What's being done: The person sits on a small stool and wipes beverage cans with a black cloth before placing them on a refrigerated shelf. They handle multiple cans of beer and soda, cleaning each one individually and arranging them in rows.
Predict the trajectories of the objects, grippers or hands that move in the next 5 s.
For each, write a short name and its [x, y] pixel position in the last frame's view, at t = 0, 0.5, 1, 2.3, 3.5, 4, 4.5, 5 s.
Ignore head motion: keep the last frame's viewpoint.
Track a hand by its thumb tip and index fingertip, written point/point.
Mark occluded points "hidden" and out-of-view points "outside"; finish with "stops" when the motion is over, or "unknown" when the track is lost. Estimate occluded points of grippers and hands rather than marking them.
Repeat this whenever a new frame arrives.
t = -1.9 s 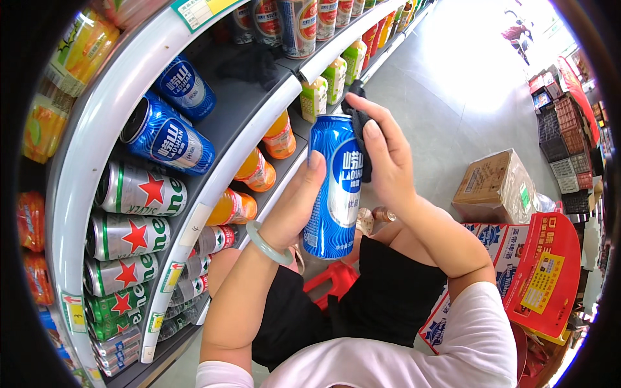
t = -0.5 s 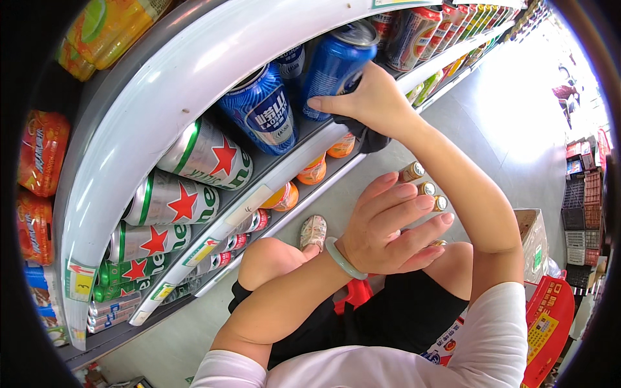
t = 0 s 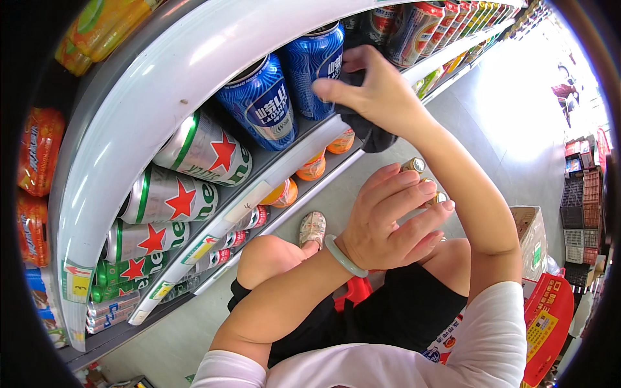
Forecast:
black cloth: [369, 128] [447, 197] [429, 215] hidden [432, 359] [439, 347] [435, 333] [421, 302]
black cloth: [357, 52] [357, 52] [357, 52] [410, 119] outside [558, 359] stops
left hand: [434, 228]/[446, 207] [440, 222]/[450, 199] [422, 177]/[420, 152] [404, 107]/[384, 83] outside/[536, 384] [553, 365]/[562, 345] [542, 359]/[558, 329] [424, 220]/[424, 195]
right hand: [320, 91]/[354, 64] [458, 150]/[444, 158] [456, 180]/[448, 182] [378, 208]/[376, 201] [473, 339]/[467, 337] [471, 330]/[468, 328] [470, 321]/[467, 319] [423, 292]/[430, 289]

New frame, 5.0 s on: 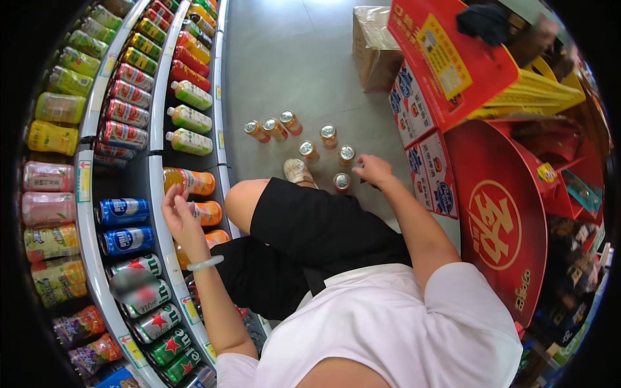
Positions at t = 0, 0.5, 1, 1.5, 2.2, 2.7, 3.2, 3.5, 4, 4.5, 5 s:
black cloth: [367, 177] [338, 163] [279, 137] [175, 116] [213, 114] [213, 145] [137, 165] hidden hidden hidden [300, 116]
gold and red beer can: [342, 183] [339, 183] [252, 125] [215, 148] [203, 145] [187, 142] [118, 169] [103, 183] [95, 200] [101, 196] [101, 196]
left hand: [177, 195]/[176, 184] [216, 168]/[219, 160] [267, 145]/[237, 117] [226, 147]/[219, 122] [216, 173]/[204, 128] [196, 155]/[184, 134] [249, 180]/[237, 194] [281, 163]/[280, 168] [270, 157]/[272, 160] [278, 151]/[281, 151] [254, 162]/[246, 161]
right hand: [354, 172]/[361, 162] [338, 190]/[343, 173] [259, 116]/[260, 101] [173, 110]/[177, 107] [204, 70]/[212, 98] [202, 168]/[202, 141] [136, 181]/[131, 160] [119, 191]/[115, 179] [115, 202]/[111, 196] [112, 199]/[109, 184] [287, 87]/[292, 97]

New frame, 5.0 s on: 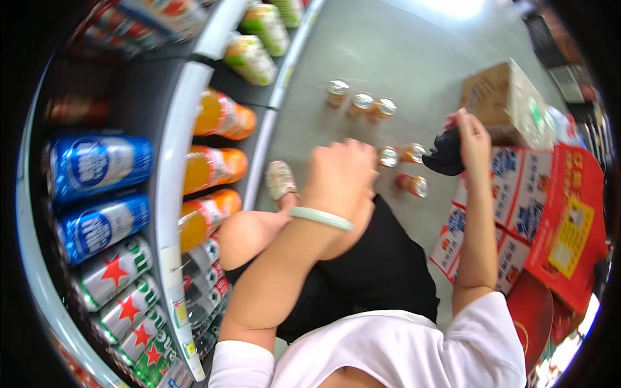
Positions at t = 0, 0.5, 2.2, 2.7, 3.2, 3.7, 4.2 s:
black cloth: [445, 153] hidden [400, 169] [261, 78] [185, 82] [157, 102] [423, 159]
gold and red beer can: [412, 184] [412, 185] [358, 115] [221, 24] [91, 77] [70, 102] [101, 80]
left hand: [368, 173]/[358, 164] [362, 165]/[352, 148] [371, 99]/[354, 77] [322, 233]/[221, 190] [312, 256]/[251, 230] [307, 241]/[245, 191] [245, 163]/[208, 113]
right hand: [459, 112]/[448, 122] [408, 194]/[425, 179] [374, 167]/[390, 118] [206, 115]/[214, 47] [114, 110]/[115, 62] [98, 117]/[98, 69] [410, 130]/[411, 134]

